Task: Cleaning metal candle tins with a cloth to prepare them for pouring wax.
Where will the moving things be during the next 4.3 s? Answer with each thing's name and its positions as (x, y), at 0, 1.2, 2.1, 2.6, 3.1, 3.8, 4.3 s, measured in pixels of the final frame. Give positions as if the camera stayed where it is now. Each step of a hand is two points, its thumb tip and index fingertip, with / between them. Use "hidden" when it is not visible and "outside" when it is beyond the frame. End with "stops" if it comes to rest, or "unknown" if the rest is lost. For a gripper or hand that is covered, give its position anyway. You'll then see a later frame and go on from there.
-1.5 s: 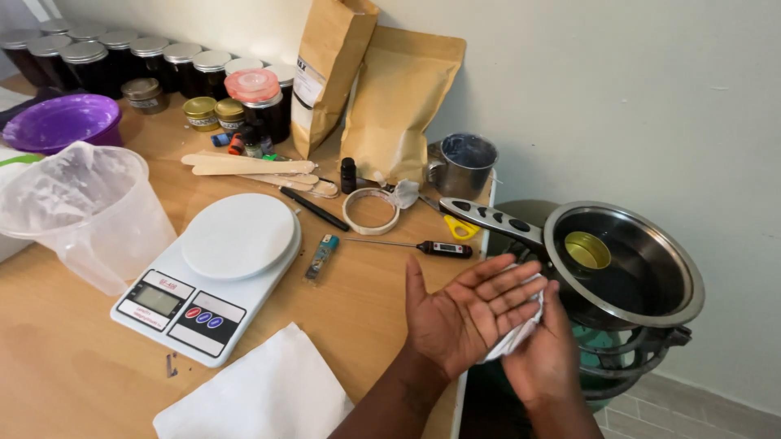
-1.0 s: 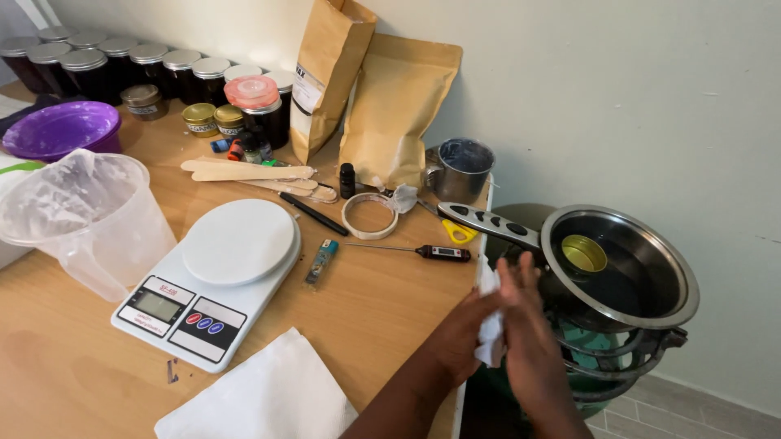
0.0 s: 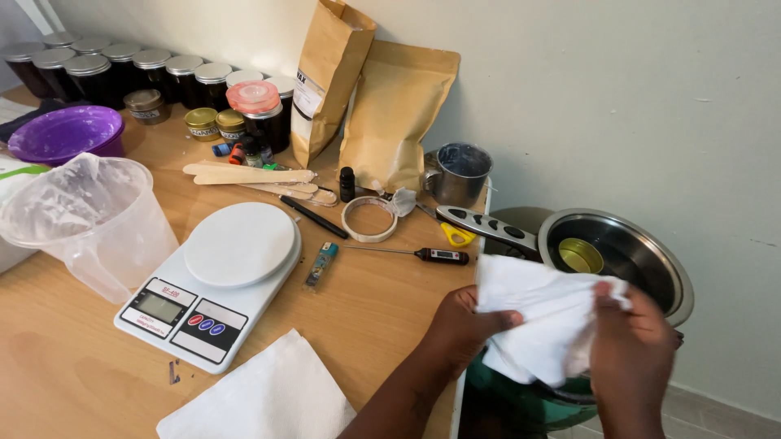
crumpled white cloth: (539, 317) (521, 294) (487, 289) stops
black probe thermometer: (426, 254) (425, 262) (665, 277) (618, 278) (630, 278) (649, 282) (651, 281)
left hand: (521, 321)/(518, 300) (482, 310)/(480, 295) (453, 272)/(473, 263) (450, 265)/(470, 256) stops
right hand: (603, 287)/(598, 282) (434, 272)/(435, 262) (692, 289)/(696, 291) (641, 280)/(635, 284) (662, 287)/(652, 287) (692, 291)/(682, 297) (692, 290)/(684, 295)

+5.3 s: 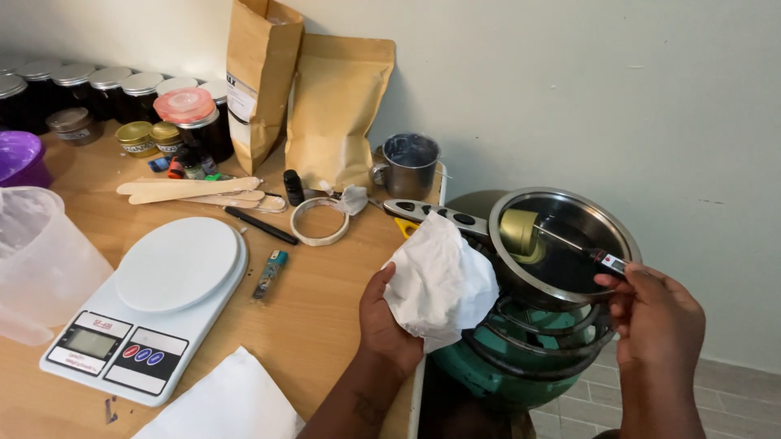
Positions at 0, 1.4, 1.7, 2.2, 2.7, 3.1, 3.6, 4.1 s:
black probe thermometer: (597, 255) (601, 253) (603, 253) (608, 253) (614, 252) (603, 251) (591, 250) (608, 251)
open gold candle tin: (519, 230) (521, 227) (522, 223) (525, 217) (525, 217) (521, 219) (522, 214) (525, 212)
right hand: (629, 267)/(626, 270) (637, 267)/(634, 273) (635, 268)/(634, 274) (639, 267)/(637, 272) (650, 267)/(644, 270) (638, 267)/(635, 268) (624, 264)/(623, 272) (635, 267)/(633, 273)

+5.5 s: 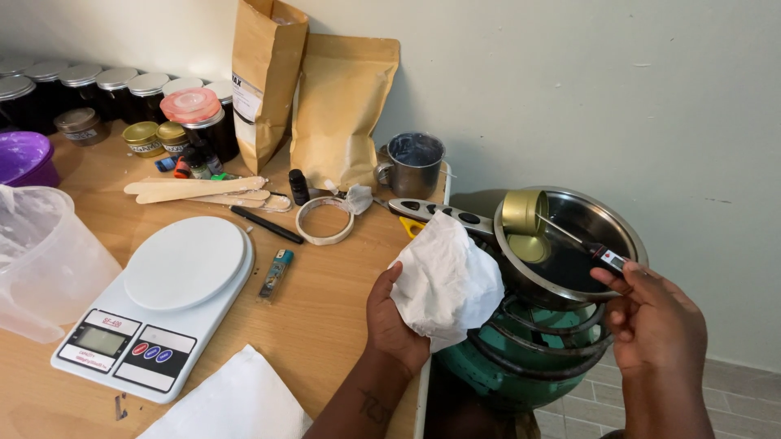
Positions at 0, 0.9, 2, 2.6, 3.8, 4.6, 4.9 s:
crumpled white cloth: (447, 280) (447, 280) (447, 281) (446, 281) (446, 281) (411, 261) (406, 259)
black probe thermometer: (593, 249) (609, 249) (615, 250) (629, 244) (662, 234) (644, 242) (609, 255)
open gold candle tin: (525, 212) (528, 205) (530, 201) (546, 187) (587, 158) (562, 167) (512, 194)
left hand: (403, 263)/(425, 248) (402, 263)/(426, 249) (407, 266)/(427, 251) (406, 267)/(426, 251) (403, 265)/(425, 250) (358, 266)/(388, 237) (353, 266)/(387, 235)
right hand: (626, 263)/(625, 270) (639, 269)/(643, 278) (642, 270)/(642, 277) (659, 268)/(653, 274) (691, 268)/(680, 271) (674, 272)/(657, 278) (641, 276)/(623, 274)

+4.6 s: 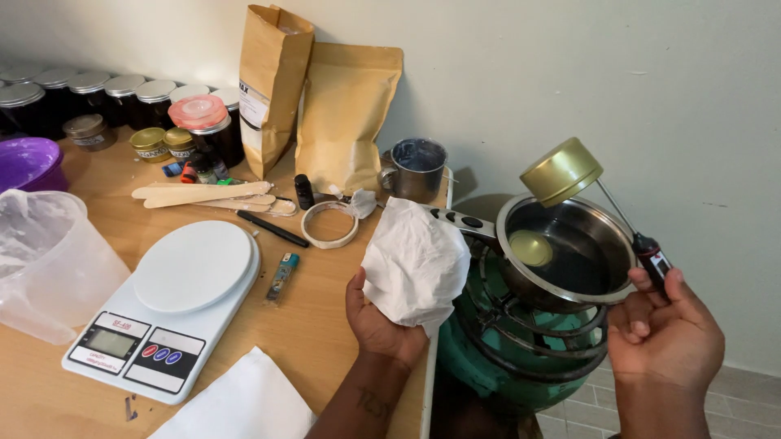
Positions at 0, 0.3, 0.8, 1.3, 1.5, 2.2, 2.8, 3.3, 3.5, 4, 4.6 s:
crumpled white cloth: (415, 263) (410, 261) (392, 260) (408, 257) (389, 255) (387, 249) (464, 282) (459, 293) (464, 296) (492, 292) (484, 300)
black probe thermometer: (642, 244) (608, 257) (549, 273) (485, 274) (533, 272) (446, 276) (383, 279) (383, 279) (383, 279) (383, 279) (375, 260)
open gold candle tin: (561, 172) (513, 198) (450, 241) (396, 261) (369, 253) (358, 252) (447, 282) (444, 308) (450, 312) (504, 302) (492, 304)
left hand: (364, 268)/(392, 240) (359, 268)/(391, 238) (343, 267)/(378, 232) (354, 259)/(382, 236) (329, 259)/(355, 229) (319, 252)/(345, 227) (409, 274)/(429, 257) (415, 284)/(453, 279) (425, 288)/(447, 295) (417, 274)/(406, 266) (409, 280)/(383, 277)
right hand: (671, 273)/(655, 279) (639, 277)/(621, 275) (590, 284)/(572, 279) (531, 282)/(520, 273) (579, 287)/(575, 279) (389, 319)/(378, 313) (488, 308)/(484, 276) (455, 324)/(467, 279) (458, 319)/(474, 273) (507, 307)/(528, 267) (519, 293)/(511, 257)

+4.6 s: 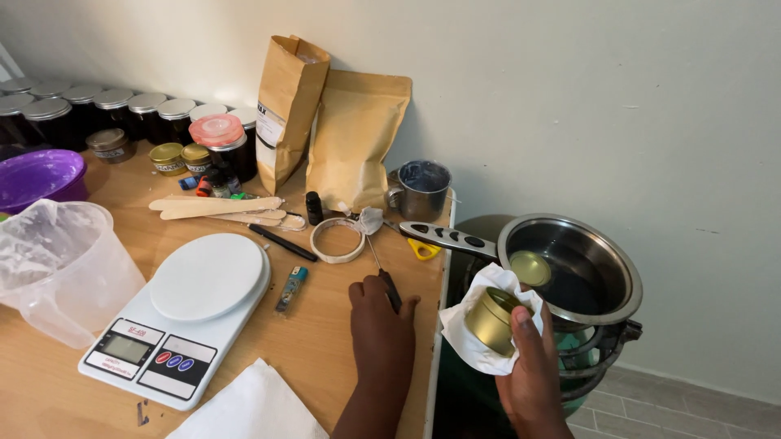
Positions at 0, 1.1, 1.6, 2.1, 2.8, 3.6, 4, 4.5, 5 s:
crumpled white cloth: (488, 317) (482, 299) (479, 305) (506, 300) (425, 305) (429, 289) (476, 326) (459, 310) (447, 291)
open gold candle tin: (495, 321) (462, 306) (461, 303) (482, 301) hidden hidden (463, 321) (447, 310) (457, 323)
left hand: (415, 296)/(390, 292) (456, 296)/(473, 299) (460, 300)/(471, 280) (445, 292)/(461, 285) (420, 294)/(432, 305) (426, 291)/(450, 300) (435, 288)/(479, 291) (435, 292)/(458, 297) (456, 307)/(465, 310)
right hand: (522, 311)/(514, 276) (502, 339)/(506, 274) (481, 337)/(500, 274) (518, 307)/(512, 267) (447, 348)/(428, 284) (432, 305)/(434, 265) (494, 293)/(464, 291) (478, 302)/(460, 276) (443, 319)/(435, 286)

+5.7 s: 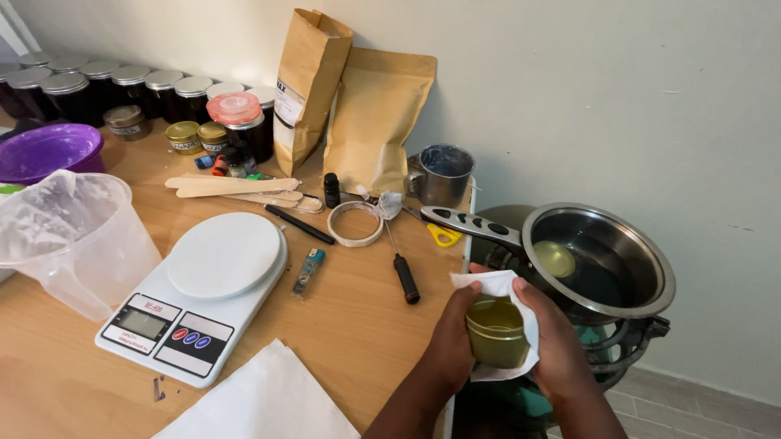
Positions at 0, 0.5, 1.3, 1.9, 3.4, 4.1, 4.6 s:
crumpled white cloth: (512, 305) (484, 320) (503, 329) (519, 305) (453, 326) (484, 318) (488, 334)
open gold candle tin: (497, 332) (456, 332) (478, 338) (495, 303) hidden hidden (469, 324)
left hand: (479, 284)/(505, 288) (421, 266)/(463, 299) (453, 268)/(504, 291) (473, 279)/(519, 291) (430, 259)/(490, 268) (462, 265)/(489, 282) (458, 275)/(479, 288)
right hand: (516, 281)/(477, 268) (474, 328)/(477, 292) (508, 292)/(483, 294) (522, 293)/(516, 292) (474, 344)/(458, 322) (413, 362)/(478, 304) (470, 341)/(451, 345)

